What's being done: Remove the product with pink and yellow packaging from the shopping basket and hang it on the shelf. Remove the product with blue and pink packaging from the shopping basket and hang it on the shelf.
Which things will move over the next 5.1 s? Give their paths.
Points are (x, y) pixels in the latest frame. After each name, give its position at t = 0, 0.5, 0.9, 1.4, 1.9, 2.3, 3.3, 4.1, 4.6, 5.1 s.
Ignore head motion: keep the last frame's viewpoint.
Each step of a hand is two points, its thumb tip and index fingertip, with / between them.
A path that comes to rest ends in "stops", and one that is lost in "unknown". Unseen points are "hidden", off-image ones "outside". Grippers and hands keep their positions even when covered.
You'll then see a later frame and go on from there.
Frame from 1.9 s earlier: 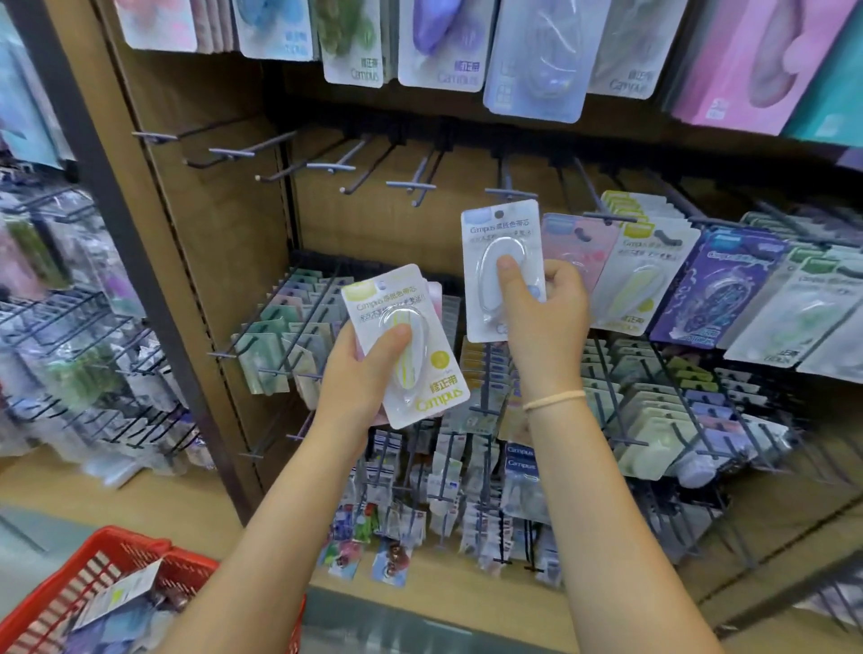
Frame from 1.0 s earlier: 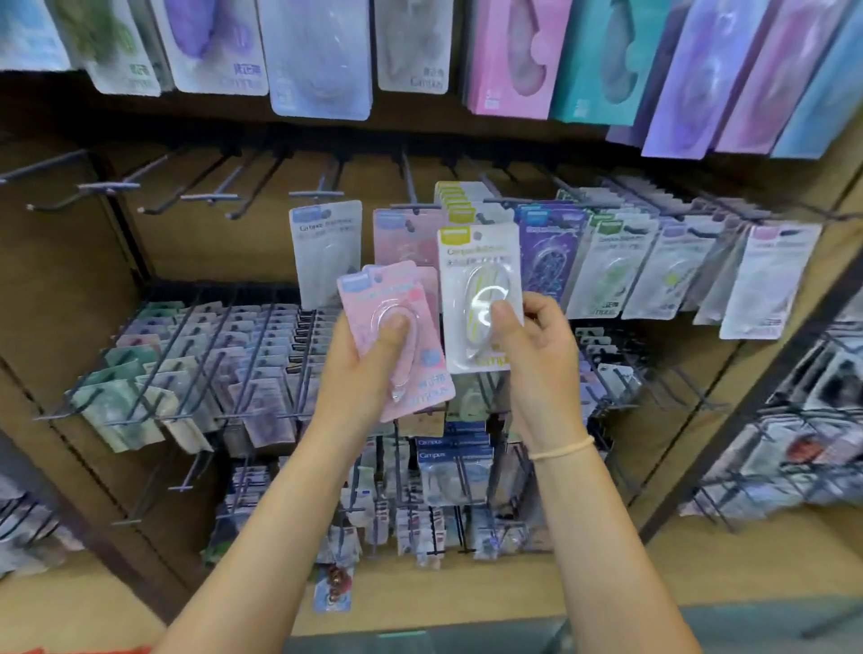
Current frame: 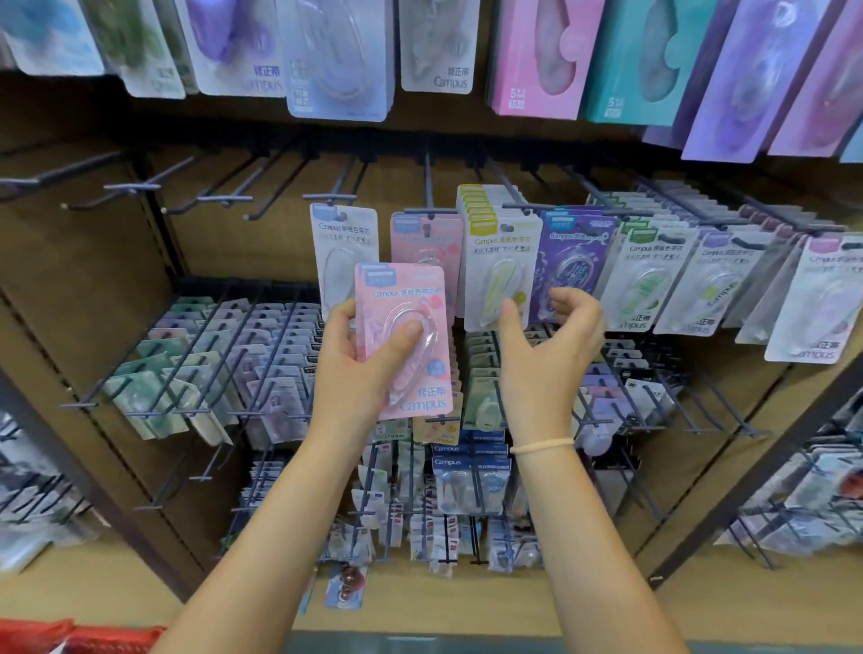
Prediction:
pink patterned correction tape pack: (405, 338) (440, 303) (432, 293) (449, 255) hidden hidden hidden hidden hidden hidden
pink patterned correction tape pack: hidden (370, 329) (339, 332) (395, 297) (428, 289) (428, 274) hidden hidden hidden hidden
left hand: (414, 329)/(387, 303) (374, 311)/(359, 294) (338, 317)/(327, 299) (383, 300)/(377, 281) (422, 292)/(420, 277) (419, 302)/(402, 255) outside outside outside outside
right hand: (505, 300)/(541, 296) (449, 297)/(465, 299) (442, 284)/(458, 288) (467, 303)/(483, 317) (439, 306)/(448, 262) (431, 304)/(444, 254) outside outside outside outside

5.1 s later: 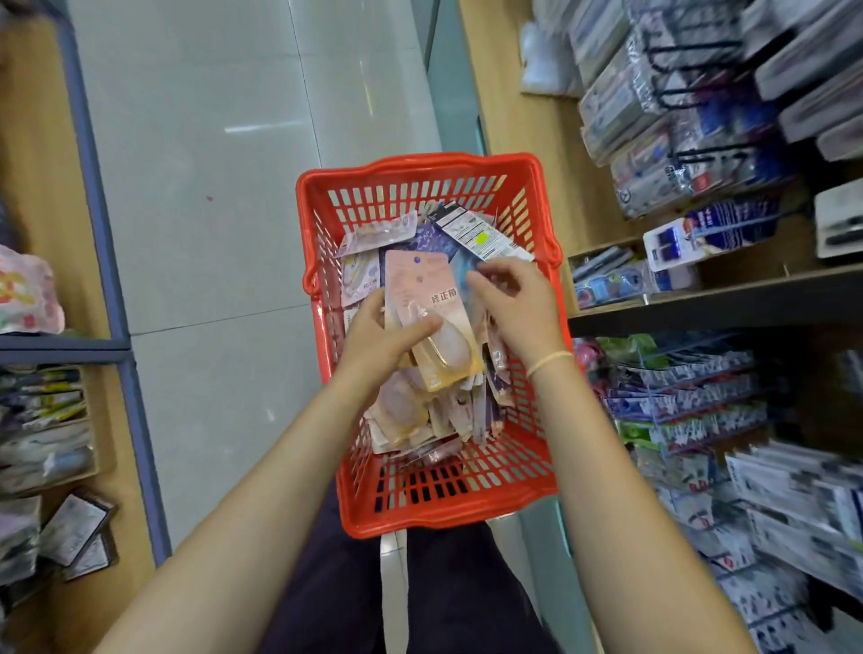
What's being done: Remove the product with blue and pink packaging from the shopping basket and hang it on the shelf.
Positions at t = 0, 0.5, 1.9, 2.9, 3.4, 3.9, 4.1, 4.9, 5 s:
pink and yellow gradient correction tape pack: (433, 318) (410, 262) (418, 313) (430, 350) (441, 357) (454, 295) (445, 287) hidden hidden
purple patterned correction tape pack: hidden hidden hidden (620, 333) (721, 337) (724, 281) (697, 272) outside hidden
long pink correction tape pack with white label back: (481, 236) (478, 228) (462, 309) (542, 398) (589, 415) (579, 397) (562, 390) (811, 405) outside
long light blue correction tape pack: (462, 271) (459, 268) (475, 262) (492, 419) (535, 405) (500, 397) (480, 385) (753, 403) outside
left hand: (440, 327)/(415, 294) (414, 245)/(391, 234) (445, 296)/(425, 277) (473, 347)/(450, 293) (487, 347)/(474, 295) (567, 377)/(516, 292) (591, 415)/(523, 295) outside/(745, 294) outside
right hand: (465, 284)/(471, 279) (468, 245)/(485, 241) (442, 294)/(461, 273) (525, 375)/(519, 327) (581, 378)/(578, 325) (572, 351)/(574, 284) (544, 333)/(584, 275) outside unknown

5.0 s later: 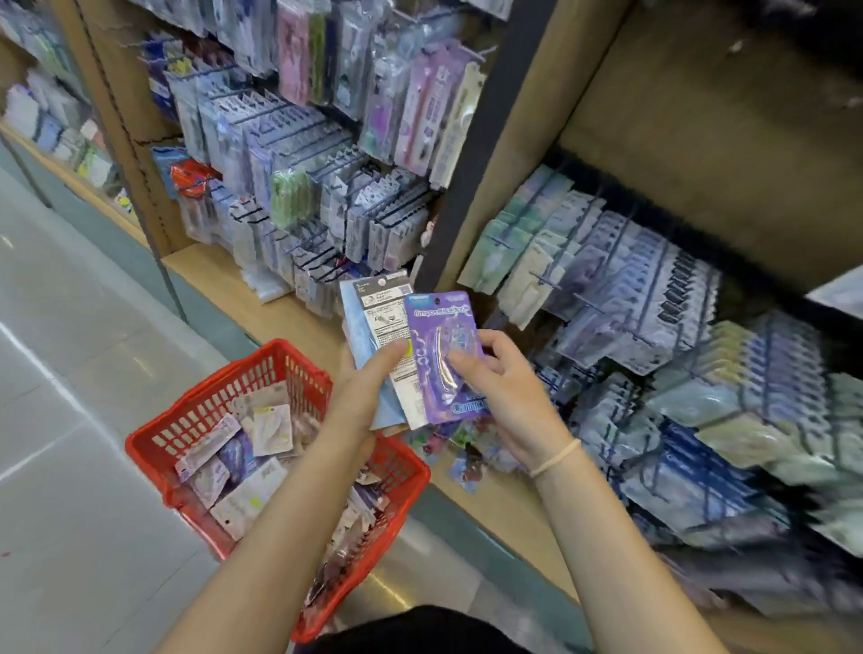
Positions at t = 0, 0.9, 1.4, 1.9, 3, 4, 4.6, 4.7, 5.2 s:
purple patterned correction tape pack: (446, 356) outside outside outside outside stops
long pink correction tape pack with white label back: (392, 337) outside outside outside outside hidden hidden hidden hidden
long light blue correction tape pack: (363, 348) outside outside outside outside outside outside hidden hidden
left hand: (409, 351)/(381, 329) outside outside outside outside unknown
right hand: (440, 351)/(450, 345) outside outside outside outside unknown

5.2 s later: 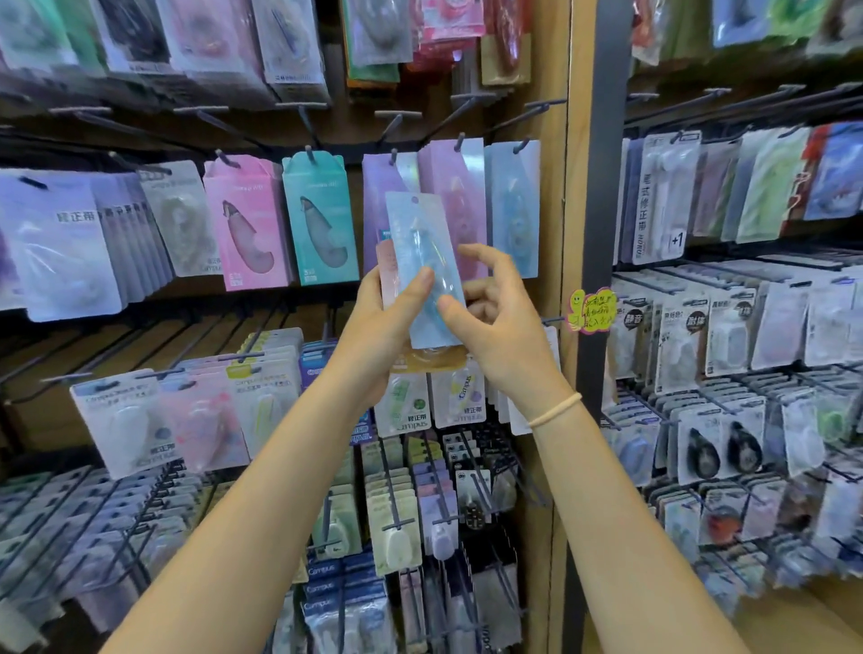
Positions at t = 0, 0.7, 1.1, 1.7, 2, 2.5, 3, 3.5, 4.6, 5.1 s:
pink and yellow gradient correction tape pack: (411, 344) (430, 296) (432, 294) (438, 295) (437, 301) (445, 401) (428, 494) (316, 490) outside outside
pink and yellow gradient correction tape pack: hidden hidden hidden hidden hidden hidden (379, 514) (238, 524) outside outside
purple patterned correction tape pack: (423, 226) (422, 220) (421, 218) (434, 216) (434, 221) (451, 314) (381, 434) (224, 444) outside outside
long light blue correction tape pack: (427, 270) (524, 213) (541, 197) (519, 206) (511, 210) (510, 231) stops
left hand: (434, 264)/(414, 261) (439, 267)/(419, 257) (438, 262)/(418, 255) (445, 267)/(427, 254) (447, 273)/(426, 257) (467, 368)/(440, 349) (387, 493)/(384, 480) (246, 516)/(241, 493) outside outside
right hand: (437, 298)/(453, 260) (520, 247)/(544, 209) (535, 237)/(562, 196) (518, 230)/(541, 195) (510, 259)/(528, 231) (458, 401)/(469, 403) (451, 481)/(449, 479) (343, 511)/(351, 496) (13, 470)/(29, 462) outside

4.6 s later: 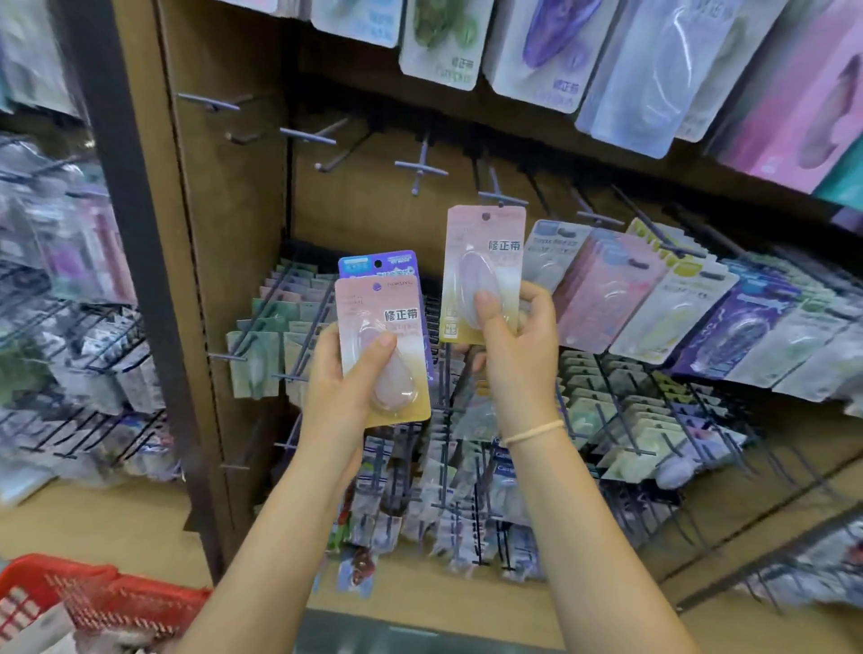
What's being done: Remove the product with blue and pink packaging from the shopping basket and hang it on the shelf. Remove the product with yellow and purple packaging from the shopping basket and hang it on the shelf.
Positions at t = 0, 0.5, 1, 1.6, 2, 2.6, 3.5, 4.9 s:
pink and yellow gradient correction tape pack: (481, 274) (463, 236) (463, 236) (463, 236) hidden hidden hidden hidden
pink and yellow gradient correction tape pack: (383, 349) (400, 358) (466, 317) (476, 271) (470, 259) (470, 259) (470, 259) hidden
purple patterned correction tape pack: (380, 267) (369, 287) (378, 321) (381, 312) (392, 313) (693, 369) (765, 349) hidden
left hand: (392, 335)/(373, 318) (414, 354)/(388, 333) (388, 333)/(383, 323) (383, 325)/(379, 313) (391, 332)/(387, 321) (656, 373)/(676, 373) (741, 356)/(748, 360) outside
right hand: (484, 291)/(499, 290) (430, 371)/(441, 374) (459, 355)/(471, 346) (482, 296)/(491, 292) (471, 336)/(476, 349) (687, 387)/(677, 371) (770, 357)/(769, 355) outside/(279, 618)

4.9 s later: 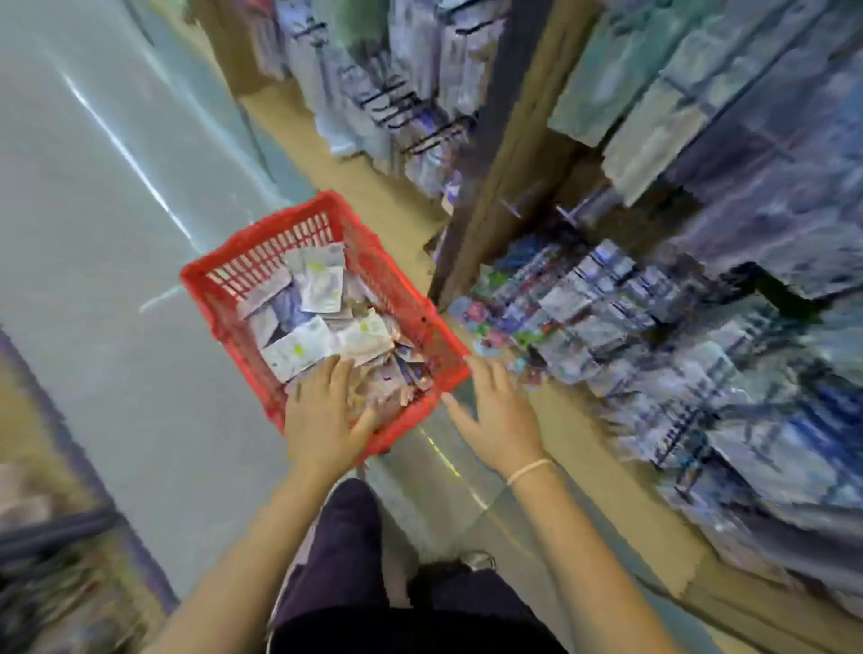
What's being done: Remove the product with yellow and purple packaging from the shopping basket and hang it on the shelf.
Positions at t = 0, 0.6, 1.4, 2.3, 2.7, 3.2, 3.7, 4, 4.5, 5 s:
bunch of white, yellow and purple correction tape packs: (364, 337) (341, 350) (291, 350) (259, 306) (256, 307) (275, 307) (304, 288) (300, 273) (351, 262) (536, 213)
left hand: (381, 403)/(358, 370) (290, 379)/(250, 347) (267, 363)/(231, 348) (251, 340)/(205, 323) (252, 341)/(205, 322) (248, 329)/(209, 322) (261, 293)/(251, 279) (277, 286)/(273, 260) (377, 259)/(377, 246) (566, 216)/(549, 180)
right hand: (456, 396)/(476, 366) (341, 359)/(358, 323) (299, 359)/(308, 326) (251, 302)/(294, 267) (239, 306)/(280, 277) (269, 314)/(283, 289) (301, 289)/(314, 263) (304, 265)/(323, 239) (365, 247)/(386, 246) (595, 235)/(600, 215)

